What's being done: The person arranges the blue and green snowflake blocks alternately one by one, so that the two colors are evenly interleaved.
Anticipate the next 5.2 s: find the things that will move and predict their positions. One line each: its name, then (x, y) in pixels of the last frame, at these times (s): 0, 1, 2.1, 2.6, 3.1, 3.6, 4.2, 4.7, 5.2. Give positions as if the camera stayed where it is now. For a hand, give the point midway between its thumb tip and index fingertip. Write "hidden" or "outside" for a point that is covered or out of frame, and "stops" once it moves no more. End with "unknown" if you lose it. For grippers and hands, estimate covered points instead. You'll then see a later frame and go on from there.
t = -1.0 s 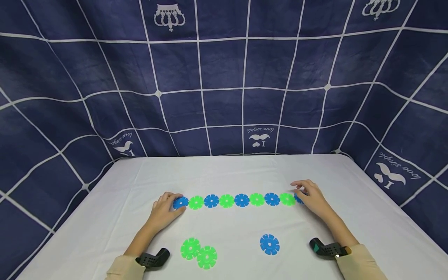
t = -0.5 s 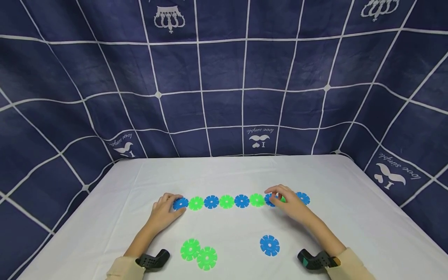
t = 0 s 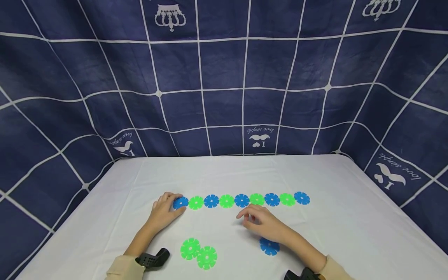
green snowflake block: (207, 257) (207, 257) (212, 259) (213, 258) (215, 258) (217, 257) (219, 253) (220, 254) (222, 256)
right hand: (238, 223) (210, 258) (209, 266) (208, 262) (210, 262) (211, 262) (213, 258) stops

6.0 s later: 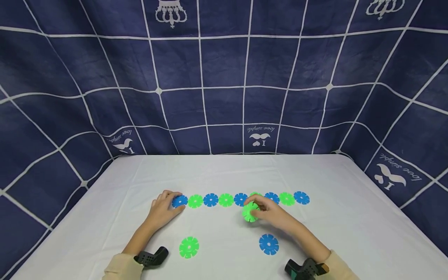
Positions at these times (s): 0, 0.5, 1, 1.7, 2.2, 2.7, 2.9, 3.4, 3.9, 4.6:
green snowflake block: (251, 212) (280, 193) (308, 187) (318, 191) (317, 195) stops
right hand: (245, 211) (275, 191) (307, 184) (319, 190) (317, 193) (316, 193) (316, 193) (316, 192) (316, 192) (318, 185)

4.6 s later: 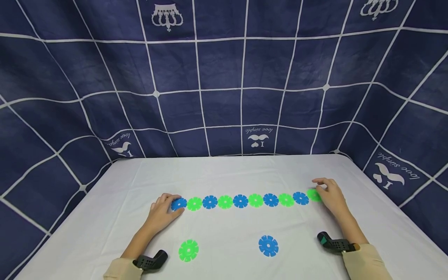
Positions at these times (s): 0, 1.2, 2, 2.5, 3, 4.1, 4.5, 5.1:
blue snowflake block: (268, 246) (268, 246) (268, 246) (268, 245) (269, 240) (301, 200) (317, 191) (335, 188)
right hand: (317, 185) (265, 220) (263, 249) (263, 249) (264, 242) (295, 198) (318, 187) (340, 187)

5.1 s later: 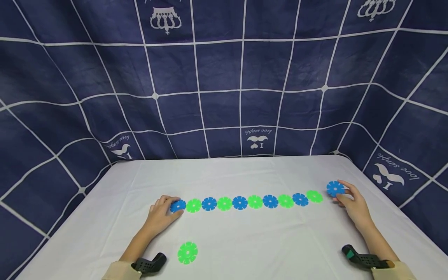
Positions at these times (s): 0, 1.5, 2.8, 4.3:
blue snowflake block: (335, 189) (328, 194) stops
right hand: (339, 188) (332, 199) (331, 199) (262, 220)

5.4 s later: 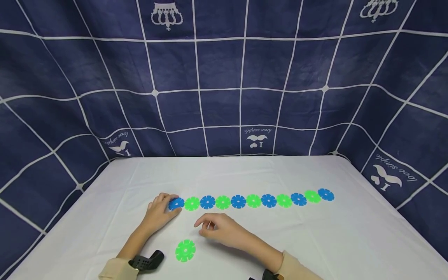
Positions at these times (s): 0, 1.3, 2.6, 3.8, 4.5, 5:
green snowflake block: (185, 250) (185, 251) (190, 245) (227, 230) (285, 198) (318, 185)
right hand: (193, 234) (181, 251) (186, 248) (222, 229) (283, 195) (316, 181)

